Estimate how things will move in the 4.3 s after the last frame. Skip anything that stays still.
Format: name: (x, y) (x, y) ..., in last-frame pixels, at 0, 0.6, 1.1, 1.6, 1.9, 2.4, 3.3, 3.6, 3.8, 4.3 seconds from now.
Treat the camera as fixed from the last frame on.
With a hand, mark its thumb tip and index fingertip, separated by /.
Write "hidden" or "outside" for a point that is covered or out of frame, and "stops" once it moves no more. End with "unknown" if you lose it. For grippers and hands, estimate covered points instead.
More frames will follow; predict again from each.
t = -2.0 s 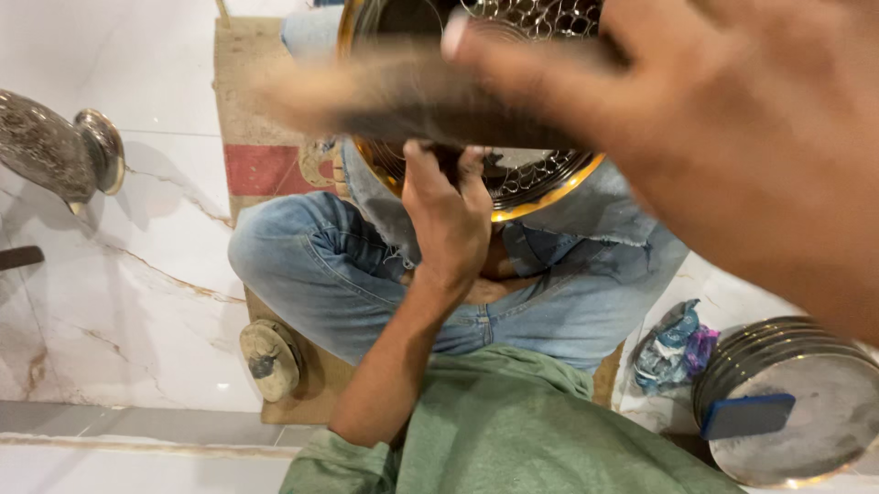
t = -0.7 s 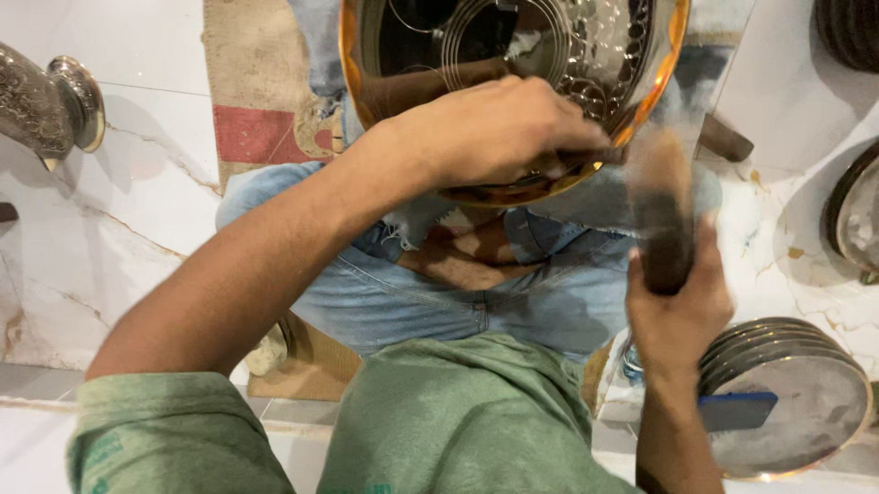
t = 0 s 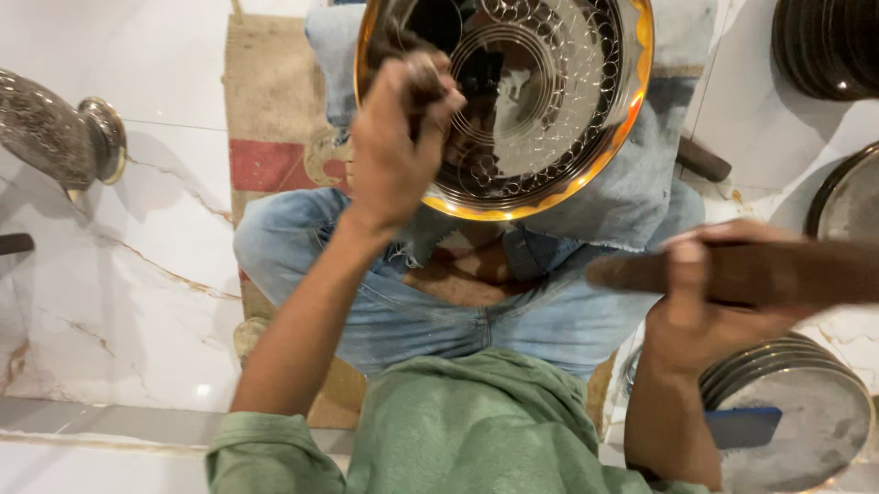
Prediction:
flat wooden mallet stick: (776, 272) (722, 184) (694, 94) (729, 164) (666, 225) (681, 196) (731, 59) (746, 146) (751, 202) (703, 201)
small metal engraving chisel: (423, 82) (566, 105) (542, 88) (574, 130) (589, 128) (577, 138) (484, 97) (548, 114) (571, 137) (568, 116)
left hand: (464, 91)/(445, 62) (553, 134)/(593, 69) (543, 125)/(568, 63) (548, 148)/(595, 119) (557, 157)/(612, 120) (549, 152)/(601, 123) (503, 119)/(491, 73) (537, 142)/(570, 94) (538, 162)/(590, 125) (538, 145)/(591, 100)
right hand: (686, 246)/(795, 240) (659, 248)/(783, 189) (724, 165)/(773, 45) (683, 220)/(738, 158) (623, 268)/(702, 223) (649, 233)/(738, 190) (696, 115)/(727, 3) (699, 194)/(746, 138) (651, 243)/(707, 190) (632, 253)/(744, 209)

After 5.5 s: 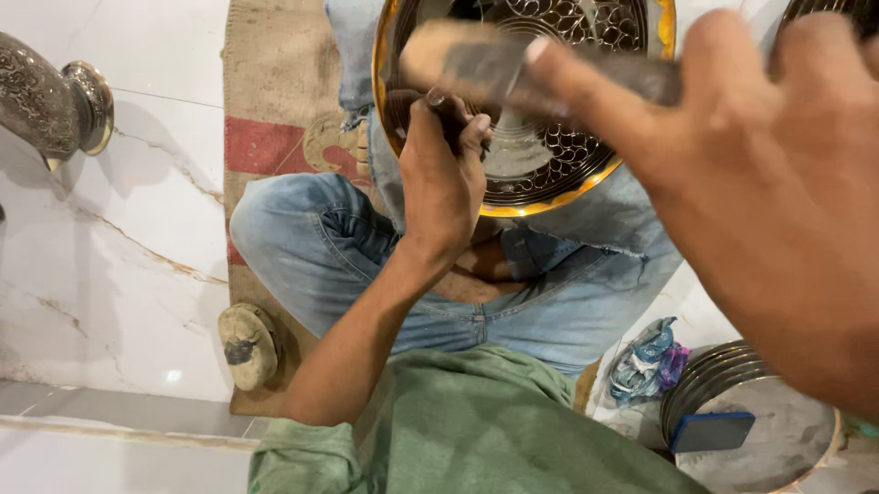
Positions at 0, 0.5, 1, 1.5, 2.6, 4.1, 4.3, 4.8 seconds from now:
flat wooden mallet stick: (577, 75) (580, 53) (727, 171) (715, 179) (670, 47) (689, 198) (667, 216) (800, 157)
small metal engraving chisel: (449, 117) (478, 98) (566, 132) (557, 101) (461, 96) (558, 138) (548, 115) (524, 94)
left hand: (480, 115)/(459, 110) (500, 119)/(483, 94) (540, 152)/(576, 119) (538, 135)/(576, 79) (482, 118)/(464, 80) (536, 161)/(560, 130) (542, 135)/(564, 97) (498, 123)/(530, 59)
right hand: (686, 121)/(551, 31) (682, 138)/(617, 37) (677, 218)/(721, 176) (655, 250)/(770, 207) (689, 99)/outside (662, 238)/(749, 169) (649, 270)/(736, 215) (715, 169)/(805, 136)

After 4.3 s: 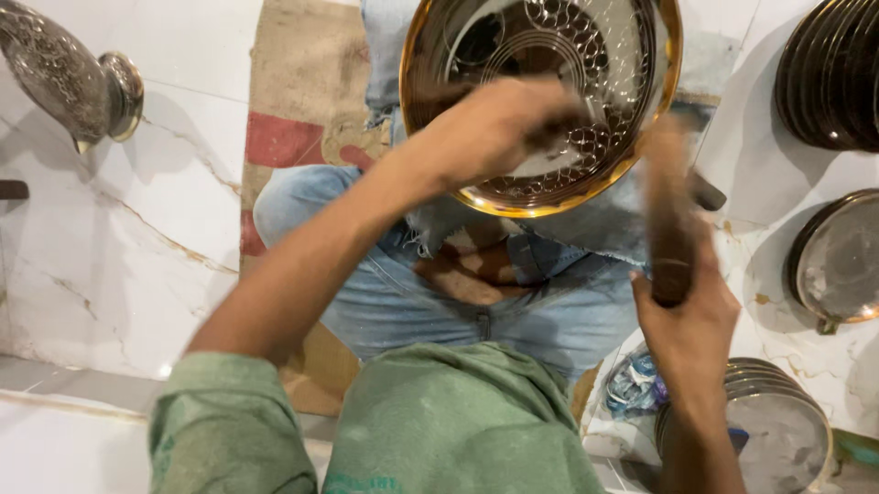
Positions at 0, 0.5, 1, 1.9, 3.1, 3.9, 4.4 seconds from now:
flat wooden mallet stick: (669, 226) (796, 175) (690, 71) (557, 169) (632, 286) (697, 242) (460, 112)
small metal engraving chisel: (560, 123) (539, 103) (505, 103) (358, 150) (439, 109) (439, 155) (447, 185)
left hand: (553, 142)/(576, 108) (512, 130)/(546, 71) (508, 129)/(506, 88) (400, 138)/(380, 135) (475, 105)/(454, 91) (477, 153)/(447, 147) (471, 160)/(453, 147)
right hand: (649, 279)/(734, 228) (716, 184)/(801, 157) (679, 158)/(692, 36) (614, 220)/(584, 149) outside (597, 277)/(635, 257) (593, 149)/(534, 33)

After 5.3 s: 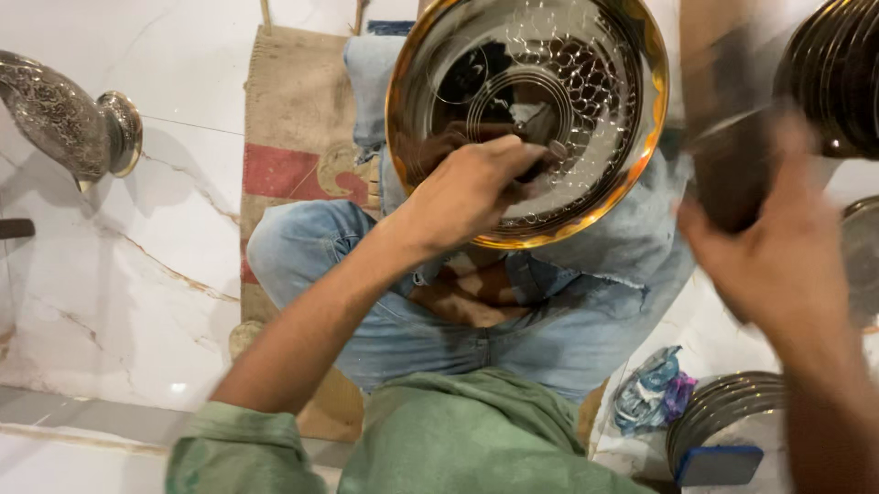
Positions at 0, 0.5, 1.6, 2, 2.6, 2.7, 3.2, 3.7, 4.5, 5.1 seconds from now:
flat wooden mallet stick: (728, 130) (666, 279) (569, 159) (606, 231) (677, 313) (638, 337) (672, 300) (769, 172) (714, 133) (662, 308)
small metal engraving chisel: (538, 163) (551, 169) (443, 200) (445, 234) (573, 216) (577, 223) (567, 200) (466, 181) (529, 169) (582, 190)
left hand: (515, 189)/(543, 151) (544, 188)/(574, 153) (468, 188)/(444, 177) (456, 217)/(444, 199) (549, 234)/(601, 207) (548, 239)/(602, 214) (534, 215)/(590, 187) (494, 190)/(465, 156) (524, 198)/(547, 154) (557, 222)/(604, 185)
right hand: (677, 219)/(707, 130) (616, 307)/(694, 272) (602, 172)/(477, 66) (631, 249)/(524, 194) (633, 341)/(708, 296) (617, 360)/(678, 311) (639, 344)/(702, 279) (669, 226)/(751, 160) (687, 212)/(713, 115) (606, 328)/(678, 300)

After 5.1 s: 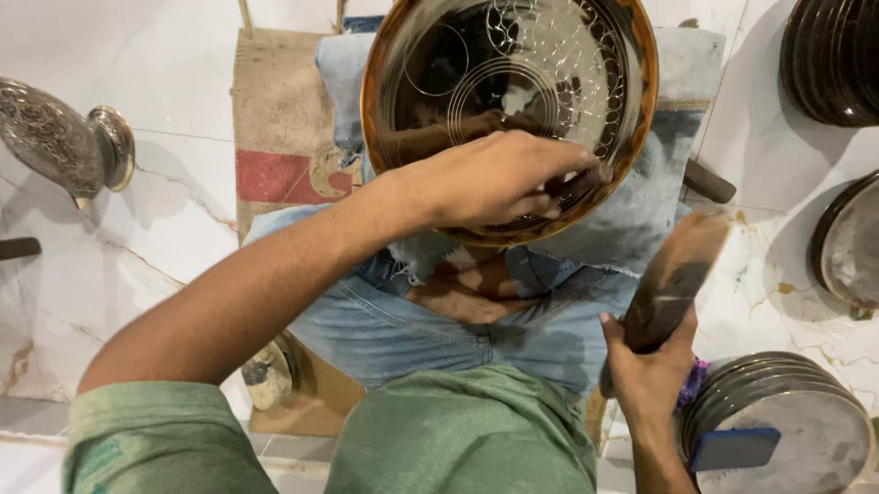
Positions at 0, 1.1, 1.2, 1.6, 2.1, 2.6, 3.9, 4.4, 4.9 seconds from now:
flat wooden mallet stick: (666, 295) (607, 132) (568, 94) (531, 121) (758, 159) (675, 292) (592, 123) (557, 137) (643, 142)
small metal engraving chisel: (574, 180) (442, 184) (439, 184) (455, 179) (545, 171) (578, 184) (446, 188) (451, 199) (510, 165)
left hand: (550, 214)/(596, 174) (477, 185)/(442, 165) (476, 186)/(441, 166) (485, 183)/(462, 164) (538, 200)/(556, 160) (554, 216)/(599, 180) (485, 177)/(460, 157) (481, 180)/(454, 172) (523, 175)/(519, 133)
right hand: (610, 317)/(683, 286) (679, 185)/(643, 87) (636, 158)/(611, 47) (651, 166)/(557, 55) (700, 239)/(753, 156) (616, 313)/(689, 289) (687, 179)/(621, 79) (642, 153)/(537, 67) (715, 189)/(694, 87)

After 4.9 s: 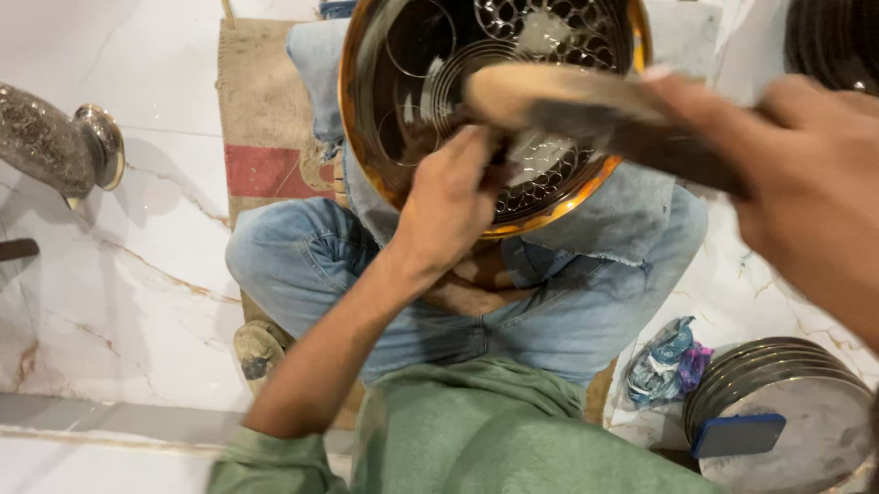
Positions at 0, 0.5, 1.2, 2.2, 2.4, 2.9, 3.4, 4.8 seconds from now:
flat wooden mallet stick: (632, 126) (747, 232) (750, 185) (560, 77) (477, 119) (662, 100) (672, 187) (570, 78)
small metal engraving chisel: (496, 154) (545, 116) (557, 143) (432, 169) (445, 176) (518, 133) (549, 146) (455, 125)
left hand: (510, 164)/(505, 119) (542, 162)/(568, 108) (534, 168)/(575, 129) (471, 162)/(440, 154) (472, 158)/(442, 144) (525, 154)/(521, 112) (541, 154)/(555, 111) (481, 139)/(462, 111)
right hand: (709, 174)/(684, 66) (654, 271)/(743, 223) (695, 241)/(741, 179) (519, 116)/outside (626, 158)/(573, 50) (712, 166)/(721, 70) (706, 247)/(746, 186) (682, 161)/(582, 23)

